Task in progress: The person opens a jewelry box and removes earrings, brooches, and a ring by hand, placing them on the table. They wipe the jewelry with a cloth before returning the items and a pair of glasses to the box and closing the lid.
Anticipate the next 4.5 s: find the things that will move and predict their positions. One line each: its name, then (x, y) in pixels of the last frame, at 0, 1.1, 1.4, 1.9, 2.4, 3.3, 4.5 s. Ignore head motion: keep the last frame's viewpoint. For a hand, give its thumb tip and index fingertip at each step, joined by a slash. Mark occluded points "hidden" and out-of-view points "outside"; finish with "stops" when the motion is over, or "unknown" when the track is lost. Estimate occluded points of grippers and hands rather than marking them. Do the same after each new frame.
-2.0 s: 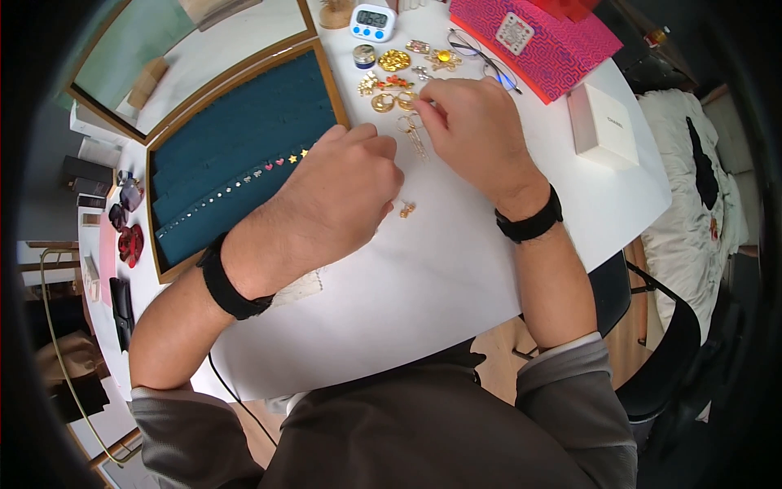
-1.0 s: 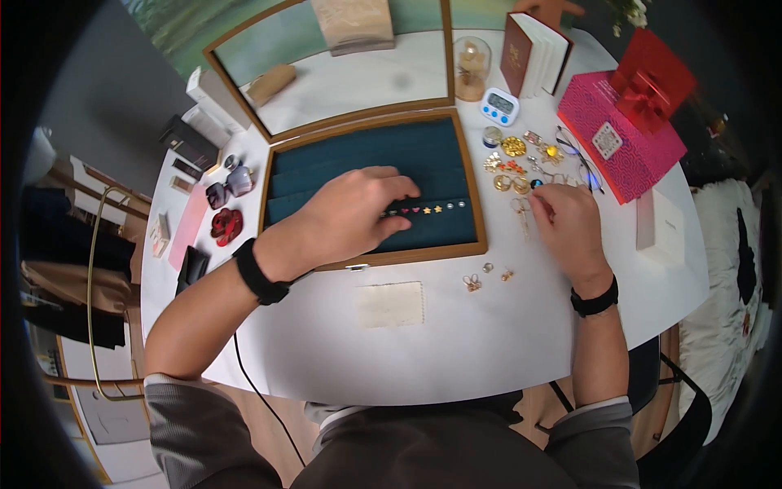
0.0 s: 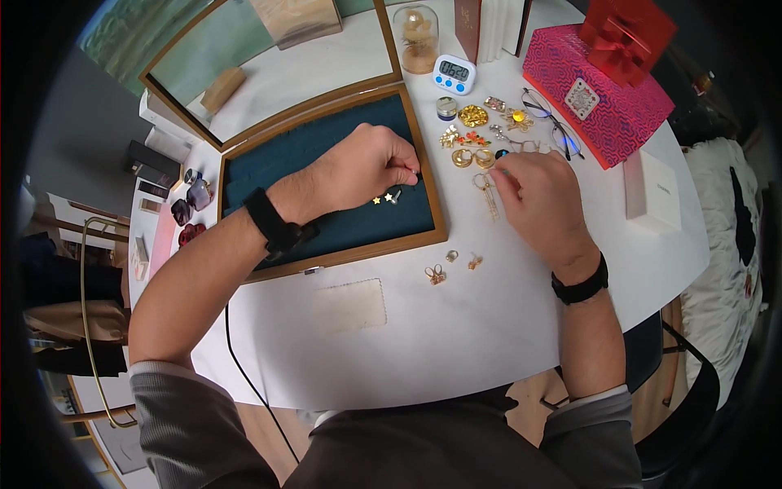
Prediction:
silver flower stud earring: (396, 198) (418, 224) (422, 227) (422, 228) (423, 229) hidden hidden
left hand: (415, 182)/(413, 174) (407, 229)/(410, 225) (413, 228)/(413, 224) (415, 230)/(414, 227) (412, 228)/(414, 227) (332, 299)/(340, 296) (356, 302)/(350, 295)
right hand: (498, 172)/(507, 181) (495, 175)/(504, 181) (495, 174)/(503, 180) (493, 175)/(504, 184) (491, 176)/(503, 184) (484, 183)/(489, 184) (485, 184)/(491, 183)

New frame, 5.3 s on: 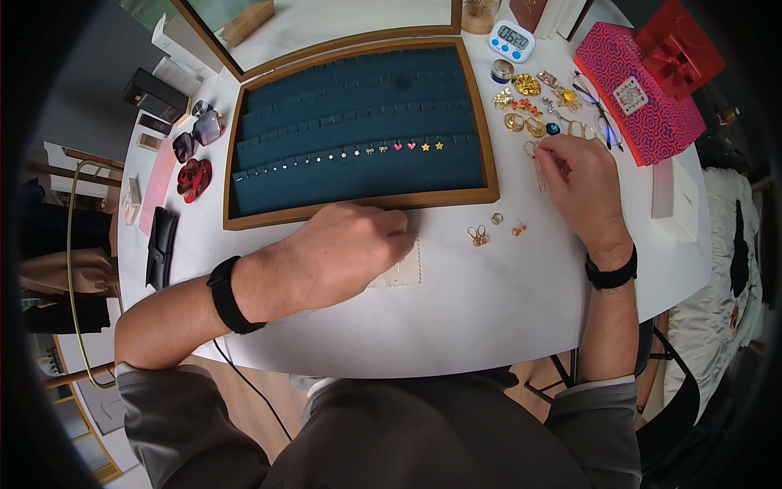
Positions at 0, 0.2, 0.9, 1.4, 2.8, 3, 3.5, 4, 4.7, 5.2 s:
yellow star earring: (439, 145) (439, 145) (439, 145) (439, 145) hidden hidden hidden hidden (433, 141) (420, 178)
left hand: (382, 259)/(397, 245) (387, 265)/(392, 250) (395, 268)/(395, 260) (403, 265)/(395, 259) (338, 255)/(347, 222) (341, 257)/(344, 226) (343, 258)/(349, 229) (346, 257)/(353, 230) (339, 261)/(349, 232) (321, 263)/(326, 244)
right hand: (541, 153)/(545, 151) (541, 153)/(545, 152) (540, 153)/(545, 152) (541, 153)/(546, 153) (448, 170)/(424, 140) (444, 166)/(424, 142) (440, 163)/(431, 149) (444, 164)/(436, 151) (449, 147)/(436, 139) (422, 261)/(413, 243)

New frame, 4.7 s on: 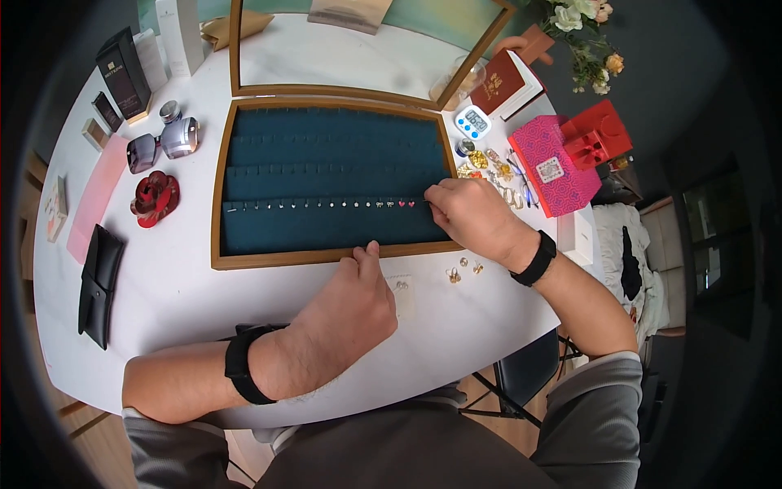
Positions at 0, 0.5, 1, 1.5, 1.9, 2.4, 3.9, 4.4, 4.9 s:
yellow star earring: (428, 202) (420, 231) (412, 263) (403, 298) stops
left hand: (355, 302)/(366, 275) (341, 304)/(347, 285) (341, 305)/(346, 289) stops
right hand: (442, 208)/(433, 201) (436, 294)/(430, 281) (420, 319)/(410, 304) (446, 218)/(437, 203) (413, 216)/(404, 205) (412, 224)/(410, 219) (449, 236)/(439, 221) (389, 221)/(382, 209) (394, 220)/(391, 213)

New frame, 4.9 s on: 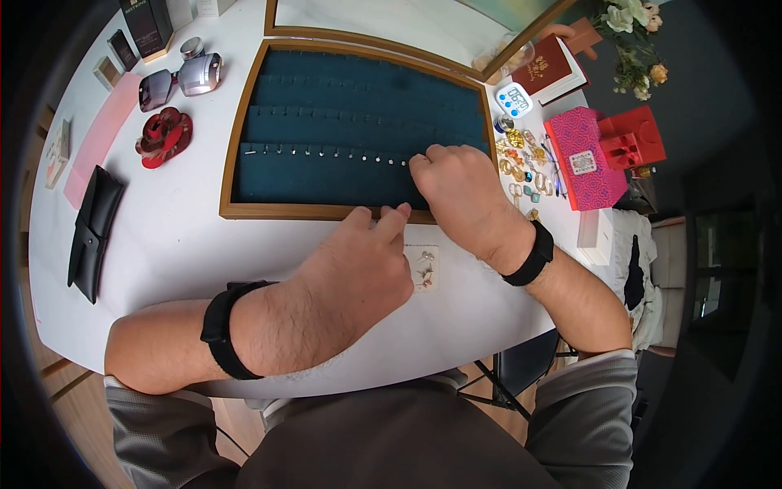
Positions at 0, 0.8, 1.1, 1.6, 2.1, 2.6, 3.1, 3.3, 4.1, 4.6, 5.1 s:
silver bow earring: (416, 166) (416, 166) (416, 166) (416, 166) (416, 166) (416, 166) (416, 166) (416, 166) (416, 166) (432, 209) hidden
right hand: (429, 185)/(427, 177) (462, 193)/(456, 188) (459, 221)/(454, 216) (435, 262)/(431, 258) (447, 196)/(445, 196) (433, 208)/(444, 214) (435, 203)/(450, 210) (438, 198)/(449, 204) (447, 215)/(455, 212) (433, 219)/(432, 208) (431, 230)/(437, 215)

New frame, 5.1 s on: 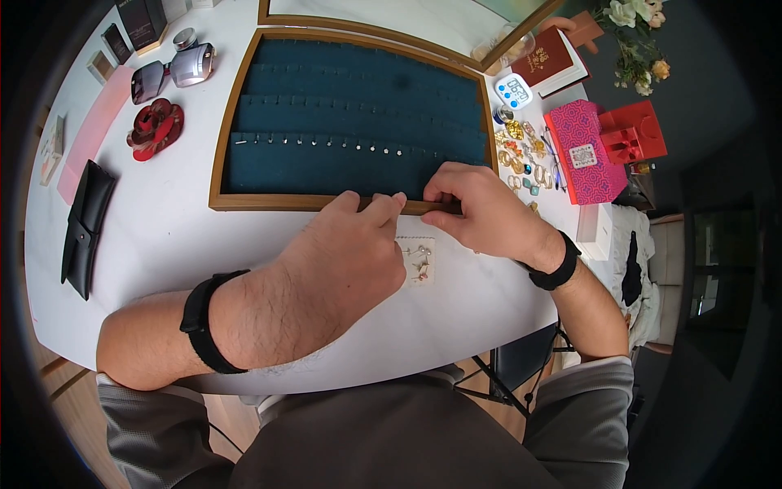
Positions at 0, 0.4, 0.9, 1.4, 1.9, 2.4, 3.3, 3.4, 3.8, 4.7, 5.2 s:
left hand: (350, 270)/(359, 246) (349, 268)/(358, 244) (349, 269)/(358, 245) (348, 270)/(360, 243) (347, 270)/(359, 244) (348, 270)/(358, 245) (346, 268)/(352, 248) (346, 267)/(354, 248) (362, 191)/(393, 180) (390, 161)/(385, 150) (380, 156)/(385, 148)
right hand: (427, 221)/(434, 206) (427, 218)/(424, 204) (421, 218)/(425, 202) (421, 215)/(426, 193) (420, 225)/(422, 202) (435, 206)/(423, 196) (418, 243)/(406, 236) (440, 228)/(429, 219) (536, 167)/(542, 161) (528, 189)/(540, 190) (527, 187)/(539, 190)

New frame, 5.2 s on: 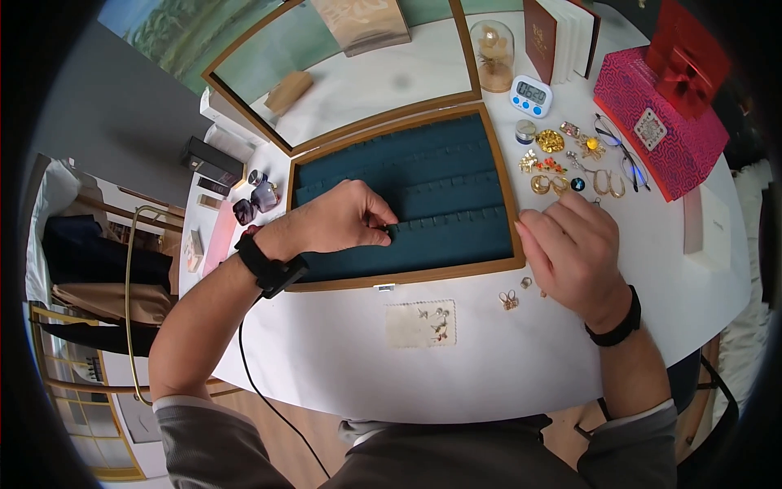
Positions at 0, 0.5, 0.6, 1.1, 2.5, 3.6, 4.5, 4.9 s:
round white stud earring: (387, 227) (387, 212) (379, 208) hidden hidden hidden hidden hidden
left hand: (385, 236)/(393, 226) (377, 217)/(385, 213) (371, 214)/(380, 211) (407, 322)/(410, 318) (369, 238)/(373, 225) (362, 233)/(374, 225) stops

